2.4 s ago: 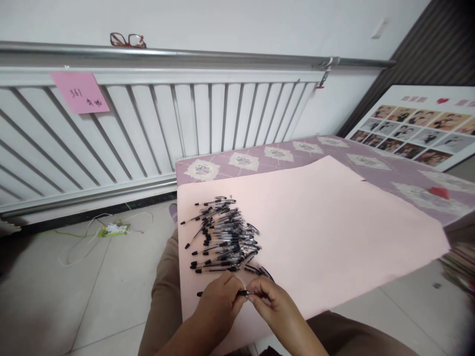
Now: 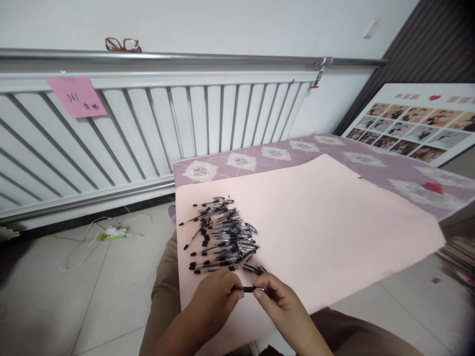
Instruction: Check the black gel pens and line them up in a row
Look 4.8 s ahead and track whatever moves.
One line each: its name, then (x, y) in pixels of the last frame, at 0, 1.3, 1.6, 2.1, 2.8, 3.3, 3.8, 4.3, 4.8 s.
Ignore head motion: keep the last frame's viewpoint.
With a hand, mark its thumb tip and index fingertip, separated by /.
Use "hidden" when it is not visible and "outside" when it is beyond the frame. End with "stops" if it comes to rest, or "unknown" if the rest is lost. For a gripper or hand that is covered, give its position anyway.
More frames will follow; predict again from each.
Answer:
black gel pen: (243, 290) (232, 278) (235, 283) (235, 285) (240, 289) (242, 290) (257, 279) (254, 275) (264, 287)
clear pen cap with black clip: (262, 270) (263, 271) (266, 267) (269, 280) (259, 286) (258, 286) (274, 269) (303, 238) (295, 253)
left hand: (236, 291)/(239, 291) (231, 282)/(238, 273) (234, 286)/(243, 281) (233, 289)/(244, 286) (236, 293)/(243, 291) (241, 293)/(249, 292) (255, 281)/(267, 274) (249, 288)/(259, 272) (254, 293)/(263, 288)
right hand: (255, 286)/(254, 288) (267, 276)/(266, 269) (270, 273)/(268, 274) (268, 280)/(266, 276) (258, 286)/(253, 283) (258, 285)/(253, 279) (264, 273)/(263, 277) (293, 238)/(297, 234) (288, 252)/(292, 245)

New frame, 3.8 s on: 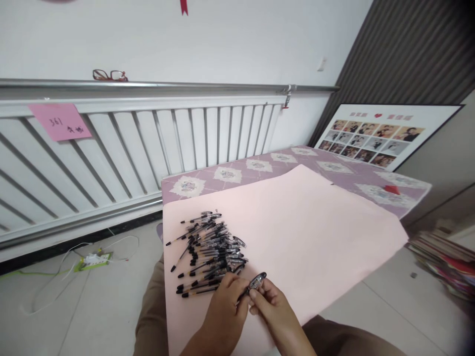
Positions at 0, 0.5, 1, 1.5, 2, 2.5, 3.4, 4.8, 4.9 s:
black gel pen: (243, 294) (241, 290) (253, 302) (250, 300) (247, 302) (242, 298) (271, 239) (257, 230) (257, 230)
clear pen cap with black clip: (258, 281) (283, 246) (278, 262) (275, 283) (261, 291) (256, 289) (284, 233) hidden hidden
left hand: (241, 296)/(252, 287) (237, 305)/(245, 286) (243, 309)/(252, 303) (241, 305)/(248, 305) (242, 305)/(248, 311) (237, 300)/(245, 303) (233, 305)/(242, 301) stops
right hand: (249, 286)/(249, 291) (275, 247)/(278, 242) (271, 262)/(276, 255) (272, 282)/(272, 273) (255, 294)/(253, 290) (249, 292)/(248, 289) (275, 233)/(285, 227) (260, 229)/(256, 229) (261, 229)/(257, 230)

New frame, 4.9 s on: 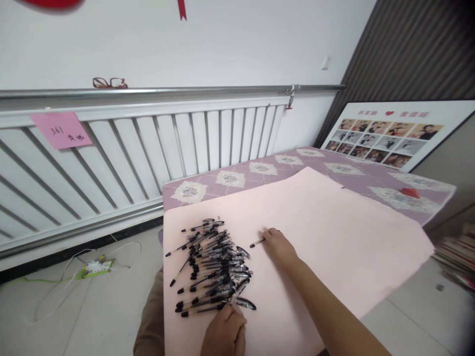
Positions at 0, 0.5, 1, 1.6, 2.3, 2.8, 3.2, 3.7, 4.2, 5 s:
black gel pen: hidden hidden (203, 309) (203, 309) (204, 313) (206, 311) (206, 318) stops
left hand: (236, 328)/(245, 325) (236, 327)/(245, 324) (236, 328)/(246, 325) (232, 321)/(241, 326) (223, 309)/(228, 310) (213, 312)/(220, 310) (215, 317)/(221, 314) stops
right hand: (266, 239)/(262, 240) (267, 241)/(261, 238) (267, 244)/(261, 238) (248, 306)/(241, 302) (246, 313)/(241, 305) (246, 311)/(241, 309) (247, 307)/(244, 304) (225, 297)/(226, 306) (222, 303)/(223, 304) (240, 307)/(237, 312)

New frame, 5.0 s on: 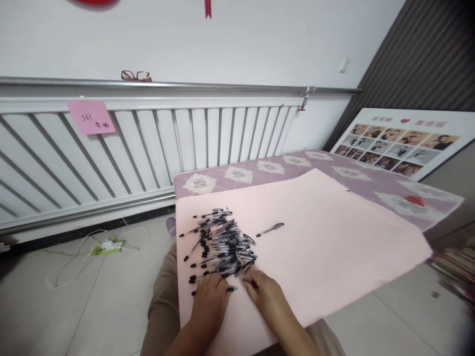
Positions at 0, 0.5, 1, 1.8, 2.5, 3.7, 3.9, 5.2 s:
black gel pen: (214, 291) (216, 291) (217, 292) (218, 294) (218, 295) (224, 292) stops
right hand: (248, 281)/(244, 285) (249, 293)/(245, 298) (247, 296)/(244, 298) (240, 295)/(240, 299) (238, 290)/(236, 300) (242, 290)/(243, 298) (242, 289)/(248, 305) (245, 288)/(251, 302)

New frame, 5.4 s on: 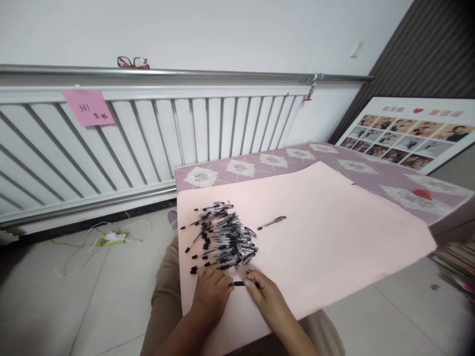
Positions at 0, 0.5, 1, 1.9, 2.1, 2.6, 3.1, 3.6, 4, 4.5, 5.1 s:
black gel pen: (227, 284) (229, 282) (229, 281) (233, 283) (232, 284) (232, 285) (232, 286) (233, 290) (255, 271) (276, 231) (274, 228)
clear pen cap with black clip: hidden (251, 272) (263, 272) (252, 282) (248, 283) (245, 284) (244, 283) (239, 289) hidden hidden hidden
left hand: (232, 281)/(233, 283) (230, 281)/(233, 280) (229, 280)/(235, 274) (231, 285)/(235, 279) (232, 285)/(235, 282) (232, 284)/(233, 283) (232, 286)/(233, 285) (237, 289)/(234, 288) (234, 292)/(235, 277) (233, 290)/(237, 280) (232, 286)/(237, 279)
right hand: (246, 278)/(251, 290) (255, 271)/(253, 268) (258, 271)/(254, 269) (249, 282)/(244, 279) (244, 283)/(240, 280) (241, 284)/(236, 281) (239, 283)/(234, 286) (238, 290)/(237, 288) (262, 267)/(259, 270) (291, 230)/(285, 232) (282, 228)/(273, 220)

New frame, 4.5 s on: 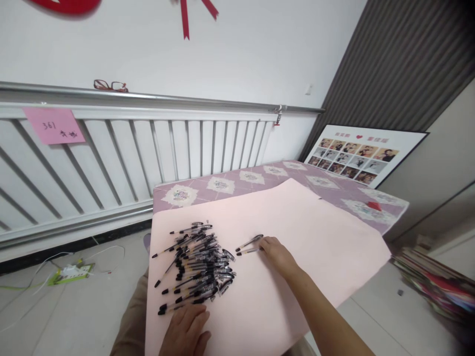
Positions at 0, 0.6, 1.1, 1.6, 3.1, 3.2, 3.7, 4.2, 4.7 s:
black gel pen: (186, 305) (186, 305) (186, 305) (186, 305) (182, 313) (182, 314) (184, 317) stops
left hand: (203, 328)/(208, 314) (202, 323)/(208, 313) (202, 323)/(209, 313) (195, 317)/(206, 314) (194, 311)/(197, 310) (195, 312)/(198, 312) (197, 310)/(202, 309) (196, 312)/(203, 312) (198, 316)/(204, 315)
right hand: (265, 248)/(260, 251) (258, 246)/(249, 238) (257, 247)/(249, 238) (230, 279)/(226, 282) (217, 307)/(213, 311) (217, 307)/(211, 311) (216, 311)/(211, 310) (214, 312)/(212, 313) (208, 316)/(206, 319)

